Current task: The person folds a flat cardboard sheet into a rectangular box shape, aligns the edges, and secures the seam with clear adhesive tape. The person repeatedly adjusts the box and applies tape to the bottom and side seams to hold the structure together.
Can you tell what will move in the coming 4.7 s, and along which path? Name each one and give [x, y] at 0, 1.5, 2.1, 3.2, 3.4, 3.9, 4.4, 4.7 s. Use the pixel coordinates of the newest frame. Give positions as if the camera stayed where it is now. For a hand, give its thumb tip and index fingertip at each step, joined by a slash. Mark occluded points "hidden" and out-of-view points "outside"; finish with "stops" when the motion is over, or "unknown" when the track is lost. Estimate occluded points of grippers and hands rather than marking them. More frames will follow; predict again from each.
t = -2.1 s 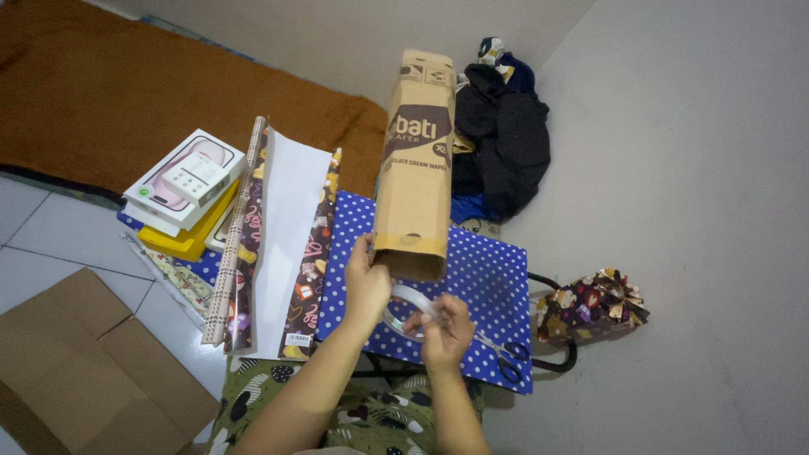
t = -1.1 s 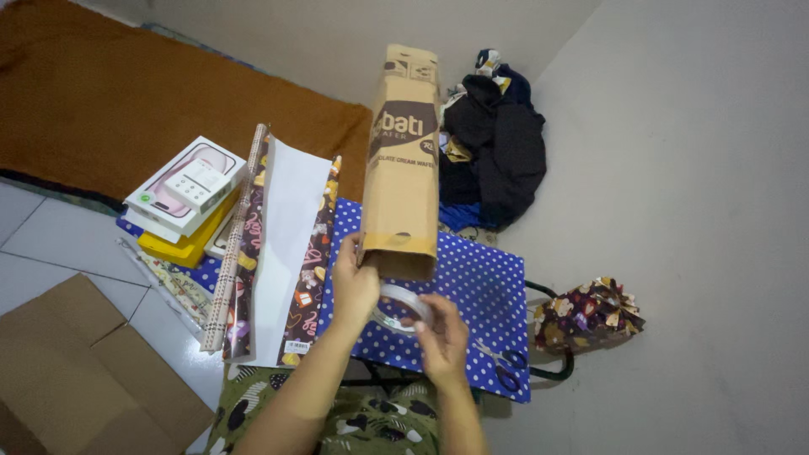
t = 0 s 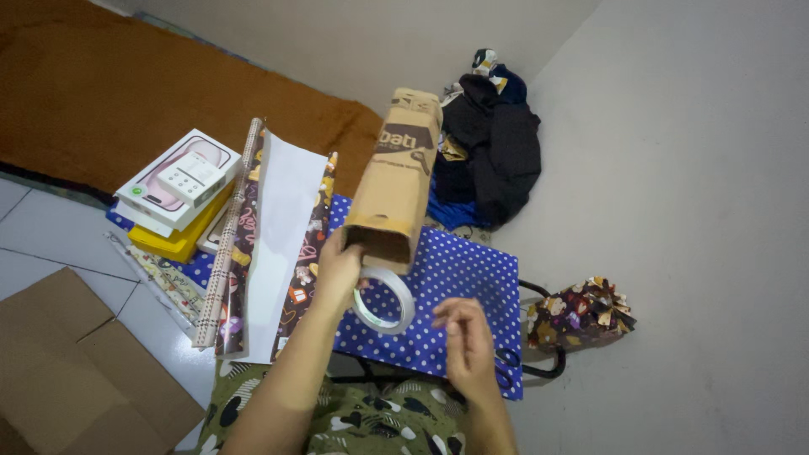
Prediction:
brown printed cardboard box: [396, 181] [437, 196] [414, 204] [405, 187] [407, 182] [405, 174] [407, 175] [400, 167]
clear tape roll: [383, 301] [407, 330] [399, 332] [409, 335] [409, 337] [408, 332] [404, 333] [401, 334]
left hand: [359, 248]/[365, 231] [409, 273]/[412, 253] [407, 277]/[404, 262] [405, 284]/[403, 265] [405, 283]/[402, 263] [411, 280]/[403, 265] [402, 275]/[401, 263] [400, 271]/[396, 260]
right hand: [449, 319]/[444, 319] [435, 305]/[439, 295] [413, 298]/[420, 278] [415, 298]/[440, 276] [414, 298]/[447, 287] [418, 289]/[454, 283] [406, 286]/[444, 295] [406, 285]/[425, 282]

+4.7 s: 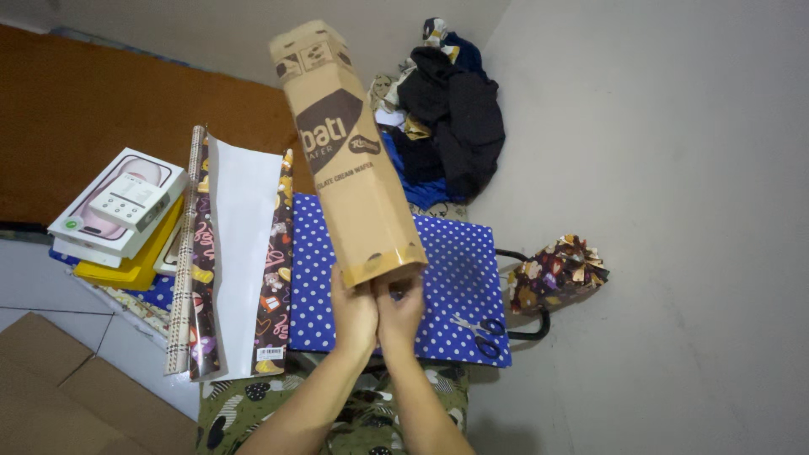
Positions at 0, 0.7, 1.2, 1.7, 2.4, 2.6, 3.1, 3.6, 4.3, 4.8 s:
brown printed cardboard box: [349, 158] [372, 182] [375, 192] [385, 209] [398, 228] [404, 231] [392, 226] [384, 223] [373, 223] [357, 213]
clear tape roll: [379, 327] [373, 329] [375, 331] [368, 326] [382, 329] [381, 324] [378, 311] [375, 296] [369, 296] [366, 296]
left hand: [365, 265]/[361, 254] [373, 279]/[366, 261] [364, 270]/[368, 264] [368, 276]/[373, 265] [389, 271]/[372, 285] [377, 279]/[365, 272] [370, 284]/[382, 275] [366, 282]/[368, 268] [361, 279]/[369, 256] [351, 267]/[355, 248]
right hand: [377, 277]/[396, 270] [385, 281]/[382, 280] [371, 301]/[375, 283] [377, 295]/[398, 277] [392, 281]/[393, 283] [400, 280]/[399, 277] [388, 286]/[390, 274] [388, 276]/[381, 268] [381, 277]/[400, 253] [393, 298]/[397, 279]

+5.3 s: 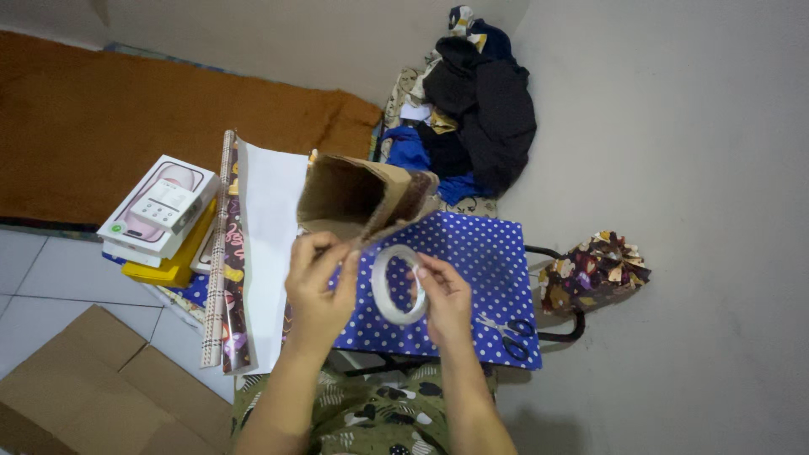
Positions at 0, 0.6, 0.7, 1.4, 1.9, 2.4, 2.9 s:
brown printed cardboard box: [364, 201] [366, 203] [365, 201] [355, 197] [376, 207] [413, 225] [420, 229]
clear tape roll: [399, 284] [393, 271] [387, 270] [342, 249] [353, 260] [380, 272] [393, 268]
black-handled scissors: [508, 334] [508, 334] [508, 334] [486, 325] [475, 321] [385, 299] [370, 289]
left hand: [353, 253]/[349, 244] [343, 246]/[332, 239] [344, 241]/[333, 236] [327, 228]/[316, 227] [332, 230]/[329, 236] [346, 239]/[348, 253] [354, 242]/[356, 252]
right hand: [420, 272]/[419, 258] [417, 261]/[413, 248] [409, 262]/[405, 248] [498, 336]/[497, 311] [469, 336]/[474, 315] [383, 315]/[387, 288] [363, 301]/[375, 274]

